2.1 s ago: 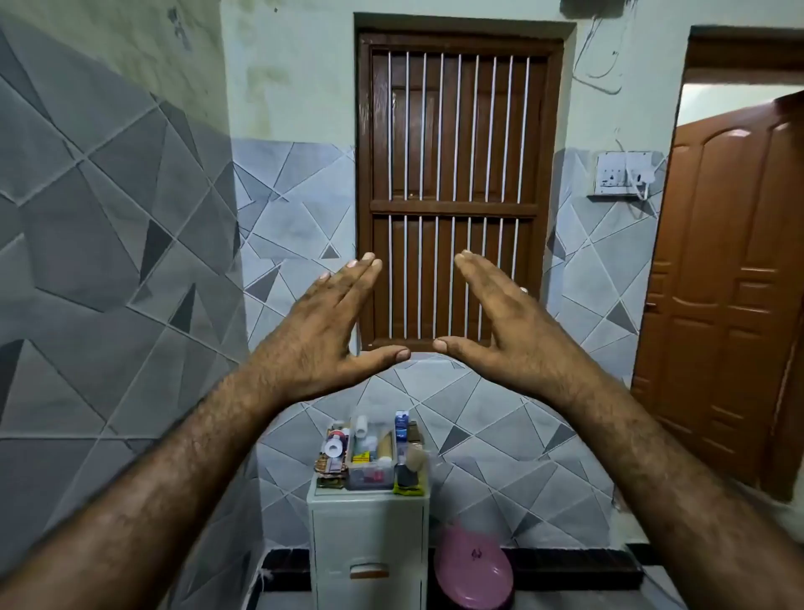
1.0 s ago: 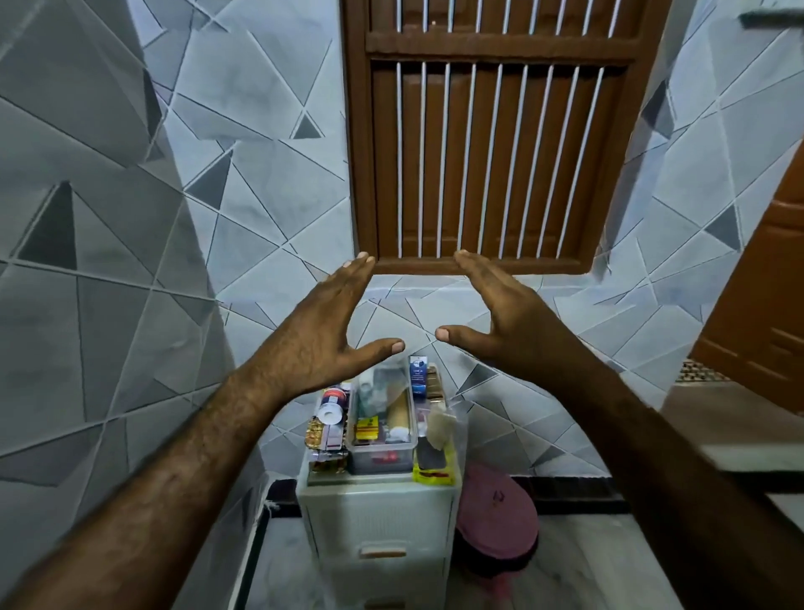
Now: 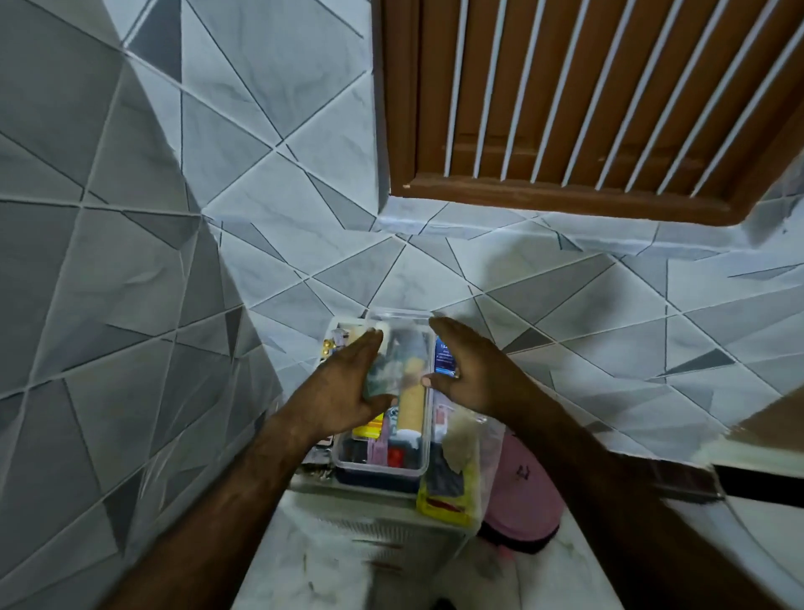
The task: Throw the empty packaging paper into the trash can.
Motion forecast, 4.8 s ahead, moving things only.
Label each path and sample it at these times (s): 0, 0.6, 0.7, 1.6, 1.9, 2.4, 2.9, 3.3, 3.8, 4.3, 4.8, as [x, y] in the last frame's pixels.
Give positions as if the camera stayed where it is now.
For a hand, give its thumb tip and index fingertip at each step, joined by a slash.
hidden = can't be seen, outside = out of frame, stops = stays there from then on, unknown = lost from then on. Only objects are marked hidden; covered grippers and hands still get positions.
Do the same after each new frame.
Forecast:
clear wrapper with yellow label: [374, 418] [374, 418] [388, 387] [401, 359] [436, 327] [533, 328] [591, 369] [617, 421] [575, 468] [536, 470] hidden
left hand: [396, 397]/[378, 327] [379, 419]/[390, 371] [373, 421]/[387, 375] [392, 379]/[382, 352] [435, 336]/[423, 313] [516, 335]/[516, 314] [556, 360]/[558, 354] [579, 394]/[587, 396] [564, 442]/[559, 445] [536, 450]/[532, 446] [546, 448]/[533, 437]
right hand: [425, 380]/[432, 319] [415, 389]/[415, 347] [417, 394]/[410, 355] [418, 342]/[416, 344] [434, 310]/[432, 317] [549, 323]/[551, 308] [624, 355]/[622, 344] [644, 399]/[644, 385] [606, 450]/[604, 451] [554, 450]/[555, 460] [561, 460]/[559, 459]

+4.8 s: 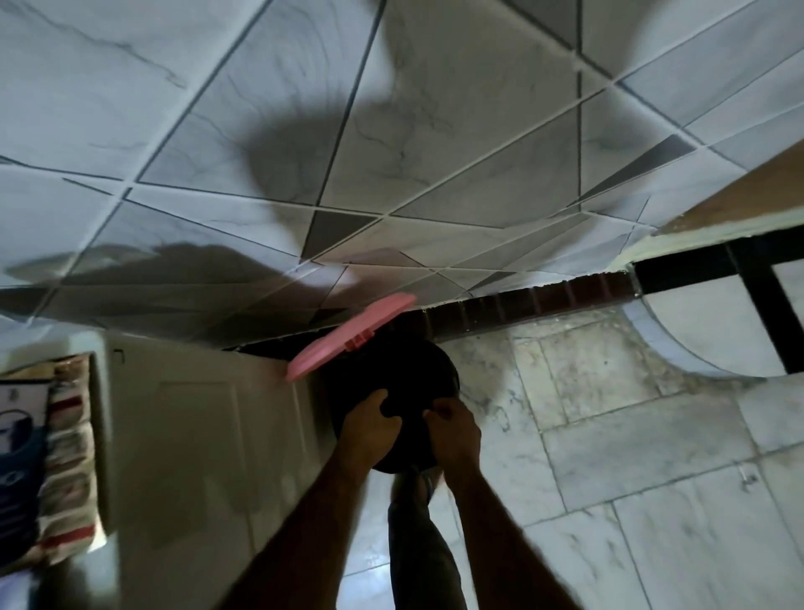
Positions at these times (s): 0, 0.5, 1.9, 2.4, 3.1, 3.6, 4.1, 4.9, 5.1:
clear bag with brown paper: outside outside outside outside [283, 511] [419, 430] [406, 408] hidden hidden
left hand: [399, 416]/[384, 388] [399, 389]/[390, 347] outside outside outside [370, 478]/[356, 439] [370, 439]/[358, 401] [390, 437]/[371, 369] [323, 502]/[295, 394]
right hand: [428, 415]/[429, 405] [439, 387]/[439, 367] outside outside [304, 585]/[315, 559] [460, 440]/[461, 431] [434, 414]/[444, 415] [434, 397]/[445, 375] [382, 444]/[419, 378]

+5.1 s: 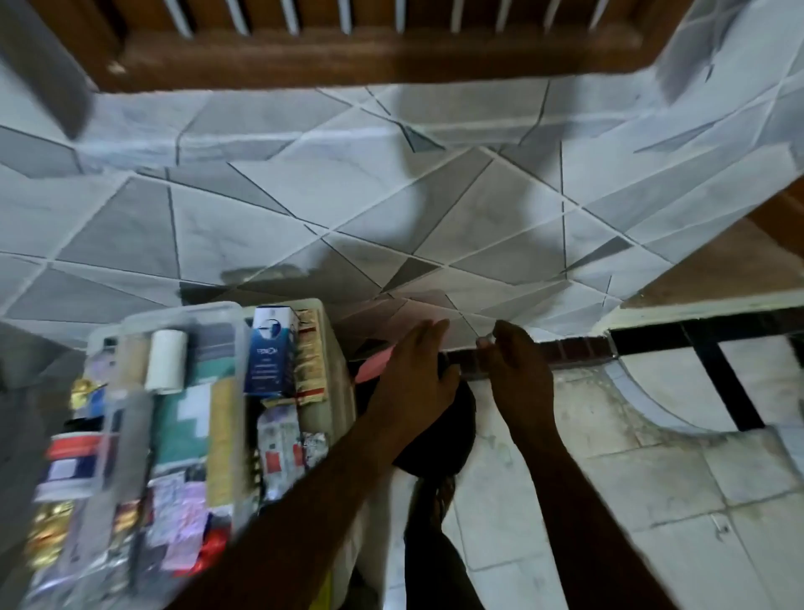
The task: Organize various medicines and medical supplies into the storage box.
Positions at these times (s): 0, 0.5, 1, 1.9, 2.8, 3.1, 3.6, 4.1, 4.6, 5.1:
white jar with orange and blue label: [75, 463] [75, 463] [75, 463] [73, 466] [35, 447] [59, 399] [173, 344] [191, 349] [194, 351] [185, 354]
left hand: [457, 363]/[444, 319] [272, 439]/[248, 350] [125, 521]/[85, 437] [55, 505]/[45, 419] [34, 482]/[37, 403] [66, 431]/[57, 353] [180, 363]/[170, 311] [194, 367]/[188, 315] [192, 370]/[185, 318] [78, 365]/[74, 339]
right hand: [484, 339]/[495, 321] [326, 378]/[346, 322] [177, 459]/[185, 390] [138, 456]/[152, 404] [144, 452]/[159, 411] [171, 425]/[181, 384] [195, 382]/[208, 354] [237, 364]/[249, 330] [248, 358]/[259, 329] [257, 363]/[267, 332]

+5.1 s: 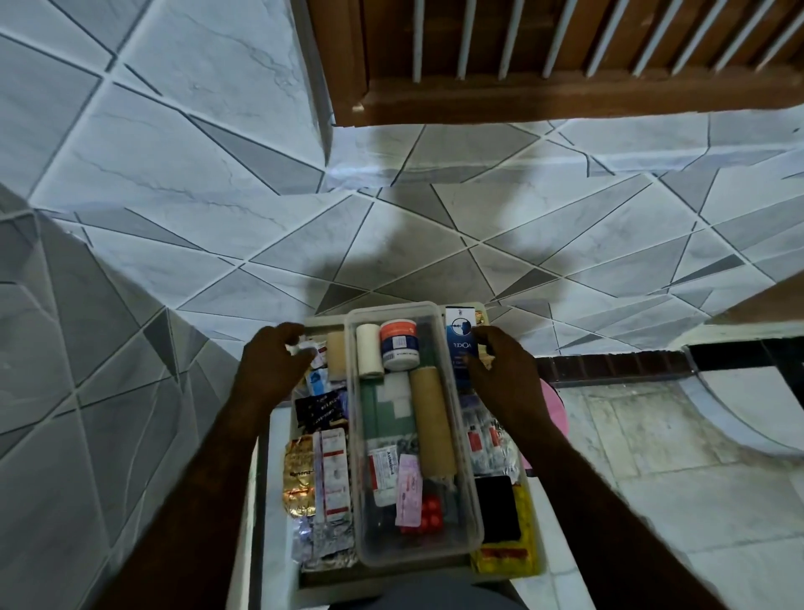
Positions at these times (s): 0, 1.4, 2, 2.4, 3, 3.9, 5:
small tan bandage roll: [337, 355] [342, 317] [408, 336] [417, 337] [427, 342] stops
silver and red medicine strip: [480, 434] [481, 405] [417, 447] [406, 469] [403, 473] [380, 425] [394, 413]
left hand: [315, 350]/[303, 329] [346, 320]/[324, 308] [411, 338]/[394, 329] [415, 337]/[404, 334] [435, 354]/[423, 323] [345, 341]/[344, 333] [308, 419]/[304, 408]
right hand: [468, 355]/[472, 329] [480, 374]/[483, 371] [418, 421]/[421, 410] [409, 435]/[406, 424] [409, 443]/[406, 423] [381, 483]/[373, 447] [478, 385]/[488, 379]

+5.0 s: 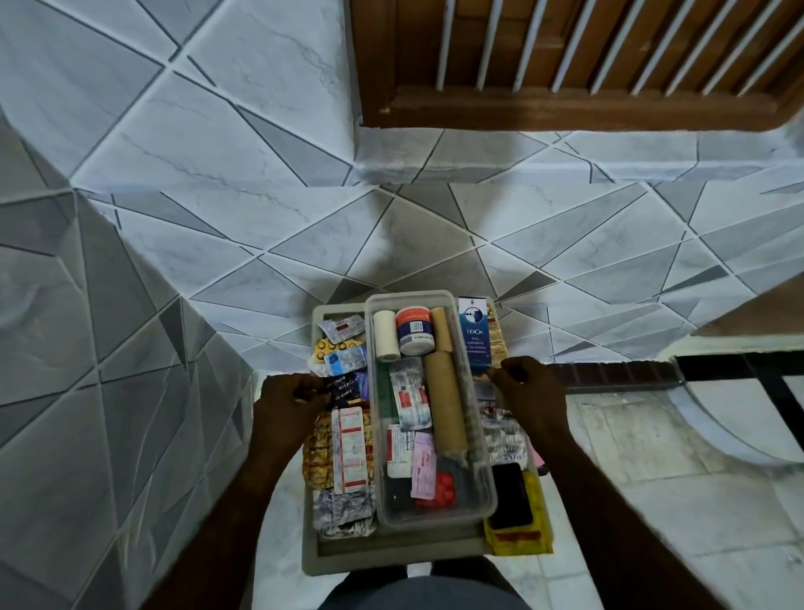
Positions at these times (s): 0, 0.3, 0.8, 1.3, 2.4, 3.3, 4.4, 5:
black blister strip with lettering: [343, 389] [343, 388] [346, 388] [346, 387] [338, 376] [333, 364] [399, 471] [404, 475]
blue and white medicine box: [475, 333] [475, 333] [475, 333] [472, 325] [468, 324] [482, 303] [388, 387] [390, 394]
left hand: [329, 395]/[326, 385] [333, 398]/[322, 384] [329, 379]/[310, 378] [326, 382]/[319, 381] [322, 382]/[313, 379] [322, 376]/[316, 381] [380, 447]/[373, 440] [396, 450]/[396, 442]
right hand: [491, 366]/[499, 363] [471, 342]/[490, 341] [466, 344]/[474, 352] [466, 341]/[485, 328] [456, 327]/[453, 304] [467, 323]/[493, 285] [379, 417]/[393, 372] [435, 383]/[436, 373]

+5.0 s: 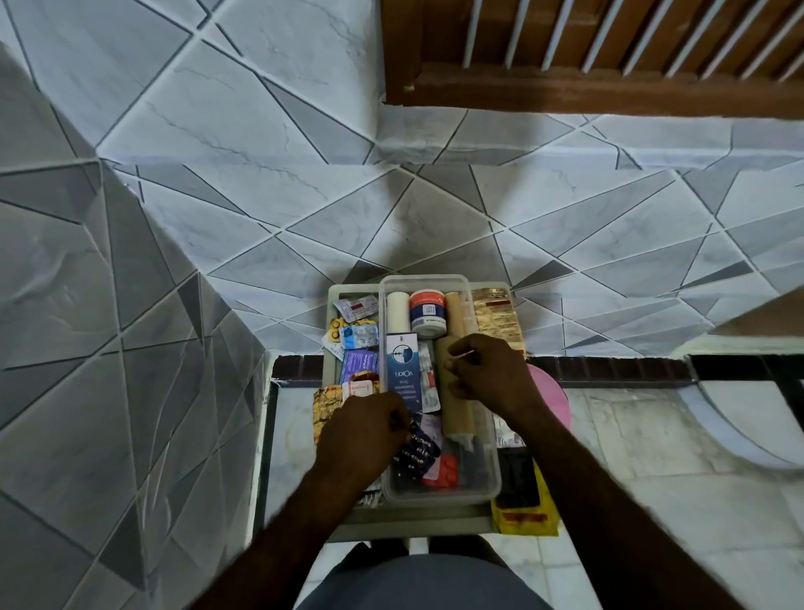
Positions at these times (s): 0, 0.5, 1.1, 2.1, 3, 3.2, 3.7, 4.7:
white pill blister strip with red-printed back: [361, 390] [361, 390] [361, 390] [381, 413] [350, 401] [356, 415] [421, 444] [411, 445]
plain black rectangular packet: [516, 478] [516, 478] [516, 478] [515, 489] [515, 409] [513, 399] [448, 463] [448, 463]
left hand: [409, 427]/[409, 418] [376, 379]/[377, 375] [364, 417]/[338, 394] [381, 434]/[350, 411] [339, 405]/[336, 406] [333, 412]/[332, 409] [409, 454]/[399, 445] [369, 397]/[367, 376]
right hand: [450, 363]/[451, 354] [503, 349]/[500, 343] [507, 428]/[520, 382] [508, 475]/[506, 423] [525, 396]/[528, 382] [510, 381]/[517, 367] [470, 410]/[471, 401] [486, 400]/[490, 389]

